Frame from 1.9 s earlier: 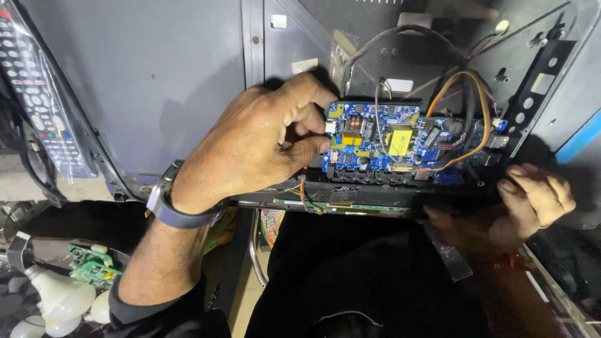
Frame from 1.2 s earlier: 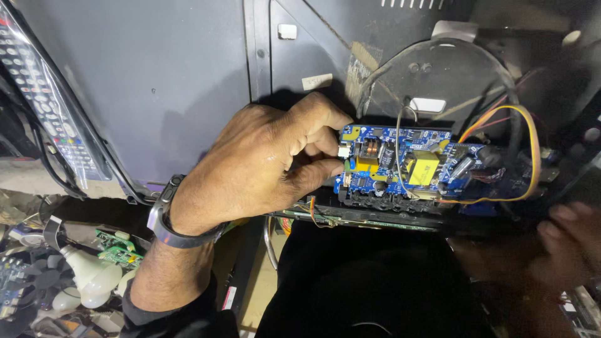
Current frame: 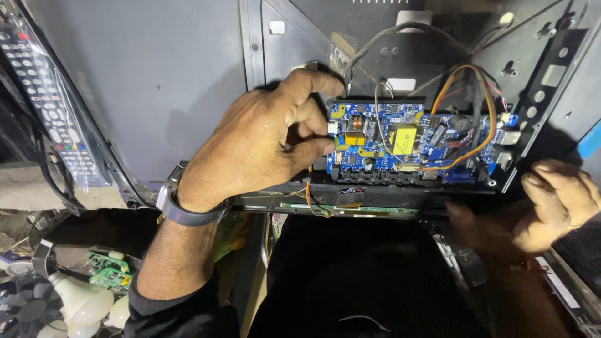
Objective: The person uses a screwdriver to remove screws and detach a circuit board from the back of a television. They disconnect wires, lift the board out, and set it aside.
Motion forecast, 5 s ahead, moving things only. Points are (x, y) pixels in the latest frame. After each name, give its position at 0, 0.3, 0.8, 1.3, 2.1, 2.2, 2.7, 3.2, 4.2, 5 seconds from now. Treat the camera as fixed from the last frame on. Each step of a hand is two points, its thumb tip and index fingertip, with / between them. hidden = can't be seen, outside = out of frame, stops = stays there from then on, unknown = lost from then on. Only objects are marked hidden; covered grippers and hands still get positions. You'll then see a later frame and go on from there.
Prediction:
blue circuit board: (415, 141) (415, 142) (417, 135) (414, 51) (405, 47) stops
red-handled blade tool: hidden hidden outside outside outside outside outside (422, 129) (412, 127) (413, 111)
left hand: (330, 147)/(335, 97) (330, 136)/(336, 97) (342, 117)/(346, 75) (349, 35)/outside (311, 204)/(310, 171) (324, 198)/(326, 172) (329, 159)/(330, 147) (340, 125)/(334, 111) (340, 93)/(337, 66) (340, 97)/(332, 76)
right hand: (453, 198)/(526, 181) (451, 190)/(534, 172) (450, 198)/(542, 162) (591, 212)/outside outside outside outside (431, 149)/(415, 157) (426, 145)/(402, 166) (432, 130)/(401, 143)

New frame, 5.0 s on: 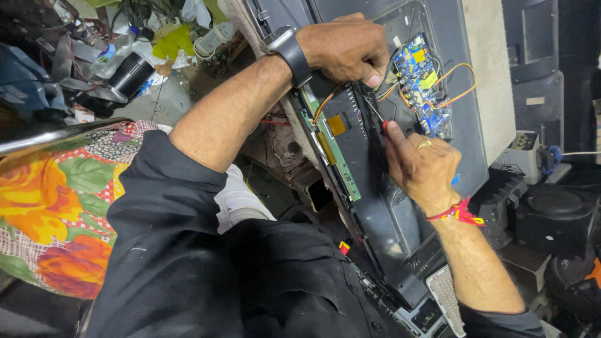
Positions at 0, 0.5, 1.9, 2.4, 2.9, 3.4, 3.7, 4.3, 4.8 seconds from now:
red-handled blade tool: (386, 126) (392, 125) (393, 165) (370, 160) (346, 168) (341, 169) (342, 168) (340, 166) (360, 175)
left hand: (374, 85)/(376, 76) (375, 84)/(376, 76) (344, 110)/(362, 102) (330, 112)/(350, 92) (318, 114)/(331, 105) (318, 115)/(334, 105) (318, 115)/(334, 104) (331, 119)/(337, 100) (330, 114)/(331, 98)
right hand: (388, 139)/(388, 124) (393, 135)/(394, 125) (392, 173)/(408, 163) (378, 164)/(389, 154) (356, 179)/(363, 161) (352, 183)/(359, 162) (357, 187)/(359, 163) (349, 171)/(359, 157) (368, 178)/(377, 172)

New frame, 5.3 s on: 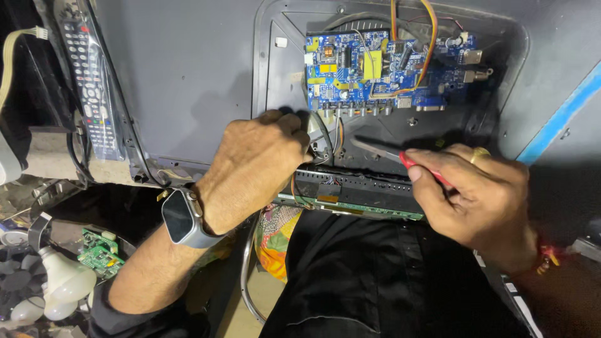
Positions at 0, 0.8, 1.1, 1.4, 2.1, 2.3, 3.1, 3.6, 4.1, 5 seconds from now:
red-handled blade tool: (407, 159) (388, 137) (387, 136) (387, 141) (389, 149) (384, 147) (374, 129) (413, 146) (391, 143) (419, 150)
left hand: (297, 163)/(290, 153) (304, 144)/(309, 139) (315, 143)/(312, 139) (328, 150)/(336, 134) (336, 139)/(316, 98) (334, 143)/(320, 102) (324, 146)/(298, 78) (319, 144)/(289, 64) (314, 156)/(314, 56) (278, 125)/(285, 66)
right hand: (414, 167)/(412, 151) (402, 144)/(392, 134) (400, 143)/(388, 131) (400, 146)/(385, 133) (391, 154)/(391, 141) (388, 153)/(387, 142) (376, 132)/(369, 125) (419, 154)/(413, 144) (390, 150)/(386, 138) (419, 164)/(422, 141)

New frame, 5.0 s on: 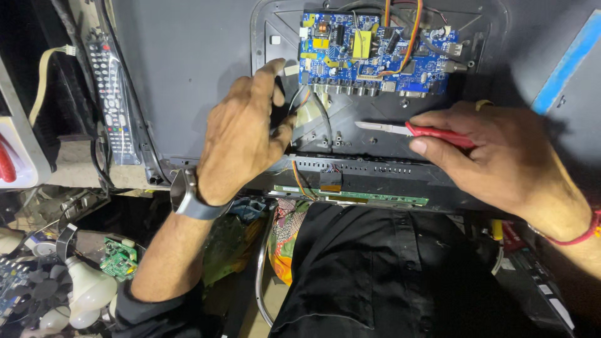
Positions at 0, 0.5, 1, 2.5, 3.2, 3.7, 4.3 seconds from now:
red-handled blade tool: (415, 131) (424, 137) (424, 133) (374, 184) (369, 188) (376, 171) (369, 177)
left hand: (279, 121)/(282, 63) (315, 136)/(326, 122) (316, 144)/(325, 134) (311, 176)/(299, 175) (313, 174)/(296, 173) (314, 173)/(302, 167) (318, 176)/(303, 175)
right hand: (416, 145)/(417, 123) (424, 152)/(430, 126) (427, 145)/(433, 122) (400, 204)/(383, 181) (392, 199)/(373, 182) (386, 189)/(379, 165) (391, 192)/(370, 168)

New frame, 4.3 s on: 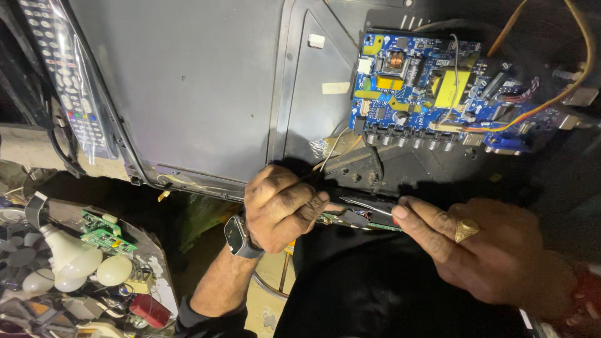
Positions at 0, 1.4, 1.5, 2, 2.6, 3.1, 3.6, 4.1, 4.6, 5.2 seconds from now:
red-handled blade tool: (396, 216) (457, 216) (459, 223) (450, 236) (454, 229) (438, 232) (442, 235) (428, 237) (423, 230) (498, 249)
left hand: (336, 199)/(319, 200) (344, 200)/(315, 200) (349, 202)/(326, 199) (350, 212)/(345, 222) (346, 212)/(348, 216) (349, 204)/(343, 214) (359, 207)/(359, 206) (361, 204)/(358, 206) (357, 211)/(361, 203) (358, 213)/(382, 194)
right hand: (417, 235)/(402, 212) (459, 234)/(466, 207) (461, 238)/(467, 215) (465, 261)/(456, 222) (465, 262)/(463, 217) (443, 266)/(439, 224) (445, 259)/(451, 243) (444, 269)/(437, 237) (450, 275)/(442, 233) (487, 258)/(501, 245)

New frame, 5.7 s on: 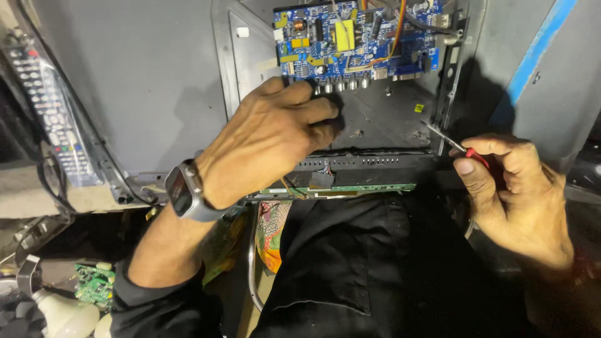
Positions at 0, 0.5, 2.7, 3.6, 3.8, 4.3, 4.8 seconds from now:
blue circuit board: (355, 42) (355, 42) (356, 30) (366, 90) (364, 98) (360, 108) (358, 111)
red-handled blade tool: (470, 153) (443, 166) hidden (539, 108) stops
left hand: (310, 143)/(327, 132) (322, 132)/(337, 120) (272, 114)/(258, 99) (301, 148)/(292, 129) (301, 146)/(292, 133) (298, 147)/(291, 130) (373, 152)/(366, 145)
right hand: (458, 162)/(476, 152) (435, 163)/(445, 152) (406, 80)/outside (410, 123)/(422, 38) (403, 138)/(419, 45) (413, 118)/(401, 53) (407, 108)/(403, 48)

